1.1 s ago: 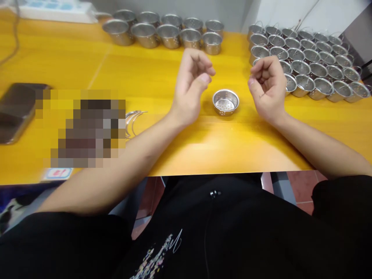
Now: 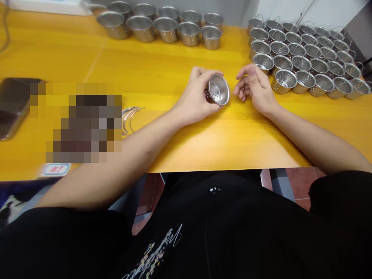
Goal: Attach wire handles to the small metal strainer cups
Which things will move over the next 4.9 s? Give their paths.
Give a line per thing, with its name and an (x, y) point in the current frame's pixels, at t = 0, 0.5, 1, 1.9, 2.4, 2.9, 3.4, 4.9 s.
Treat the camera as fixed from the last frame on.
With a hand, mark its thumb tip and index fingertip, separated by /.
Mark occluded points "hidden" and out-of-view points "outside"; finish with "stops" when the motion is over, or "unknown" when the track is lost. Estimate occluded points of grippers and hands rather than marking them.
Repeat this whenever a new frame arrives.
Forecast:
small perforated metal strainer cup with wire handle: (217, 90) (220, 94) (223, 100) (224, 100) (223, 100) (223, 100) (223, 99) (226, 97)
left hand: (225, 110)/(223, 78) (228, 115)/(227, 82) (231, 122)/(232, 90) (230, 120)/(235, 94) (231, 120)/(235, 92) (232, 120)/(234, 91) (233, 119)/(234, 91) (234, 117)/(231, 87)
right hand: (251, 63)/(239, 79) (252, 63)/(251, 88) (240, 72)/(247, 89) (232, 88)/(243, 101) (222, 95)/(243, 102) (222, 93)/(242, 103) (224, 94)/(242, 102) (229, 86)/(236, 89)

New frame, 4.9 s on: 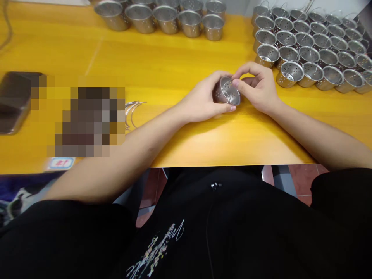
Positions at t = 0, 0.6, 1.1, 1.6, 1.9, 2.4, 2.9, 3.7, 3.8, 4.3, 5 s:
small perforated metal strainer cup with wire handle: (228, 91) (223, 86) (222, 92) (226, 96) (225, 96) (225, 95) (225, 93) (221, 88) (221, 87) (222, 84) (222, 84)
left hand: (236, 113)/(233, 81) (235, 107)/(231, 75) (233, 115)/(236, 80) (238, 117)/(239, 88) (237, 115)/(239, 92) (235, 116)/(239, 86) (234, 114)/(238, 83) (230, 108)/(232, 75) (230, 108)/(231, 75) (230, 103)/(227, 82) (230, 102)/(230, 82)
right hand: (231, 79)/(238, 83) (224, 90)/(233, 92) (226, 103)/(227, 104) (225, 100)/(231, 99) (225, 99)/(233, 101) (226, 99)/(236, 107) (226, 97)/(231, 103) (223, 97)/(225, 100) (224, 96)/(224, 98) (227, 96)/(226, 102) (227, 98)/(226, 101)

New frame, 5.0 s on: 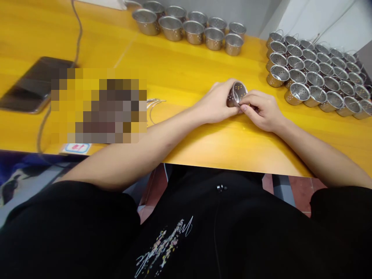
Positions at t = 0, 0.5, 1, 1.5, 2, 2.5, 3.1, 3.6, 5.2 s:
left hand: (241, 111)/(243, 94) (242, 116)/(245, 97) (242, 111)/(242, 89) (244, 115)/(245, 93) (242, 115)/(245, 93) (244, 111)/(244, 85) (248, 109)/(246, 81) (245, 112)/(246, 87) unknown
right hand: (240, 108)/(238, 110) (248, 96)/(244, 93) (237, 108)/(239, 105) (243, 97)/(245, 95) (242, 96)/(245, 96) (241, 100)/(243, 98) (237, 106)/(240, 104) (250, 91)/(247, 91) (243, 98)/(244, 98)

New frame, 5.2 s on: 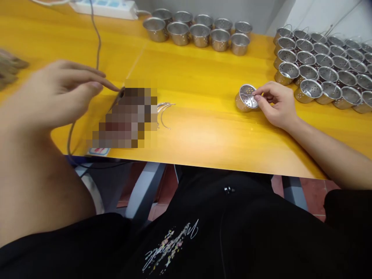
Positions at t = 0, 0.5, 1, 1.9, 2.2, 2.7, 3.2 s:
small perforated metal strainer cup with wire handle: (246, 98) (247, 98) (251, 92) (255, 92) (256, 91) (256, 90) (259, 90)
right hand: (250, 98)/(252, 98) (249, 99)/(252, 98) (262, 87)/(260, 92) (263, 85)/(265, 94) (262, 84)/(265, 93) (266, 81)/(268, 100) (269, 78)/(277, 99)

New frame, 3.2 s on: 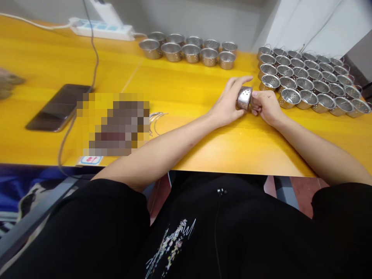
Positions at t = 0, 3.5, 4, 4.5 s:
right hand: (250, 88)/(261, 106) (242, 90)/(252, 106) stops

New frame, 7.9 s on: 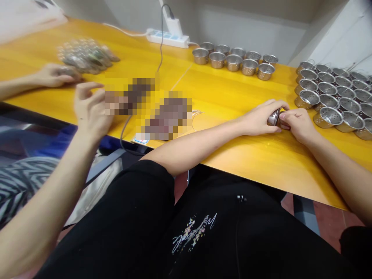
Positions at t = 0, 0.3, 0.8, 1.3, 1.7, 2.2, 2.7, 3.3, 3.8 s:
right hand: (272, 114)/(289, 128) (272, 115)/(290, 128) (272, 116)/(289, 128) (271, 115)/(287, 128) (272, 115)/(288, 127) (271, 114)/(287, 127) (271, 113)/(286, 127) (273, 112)/(284, 128) (278, 112)/(280, 120)

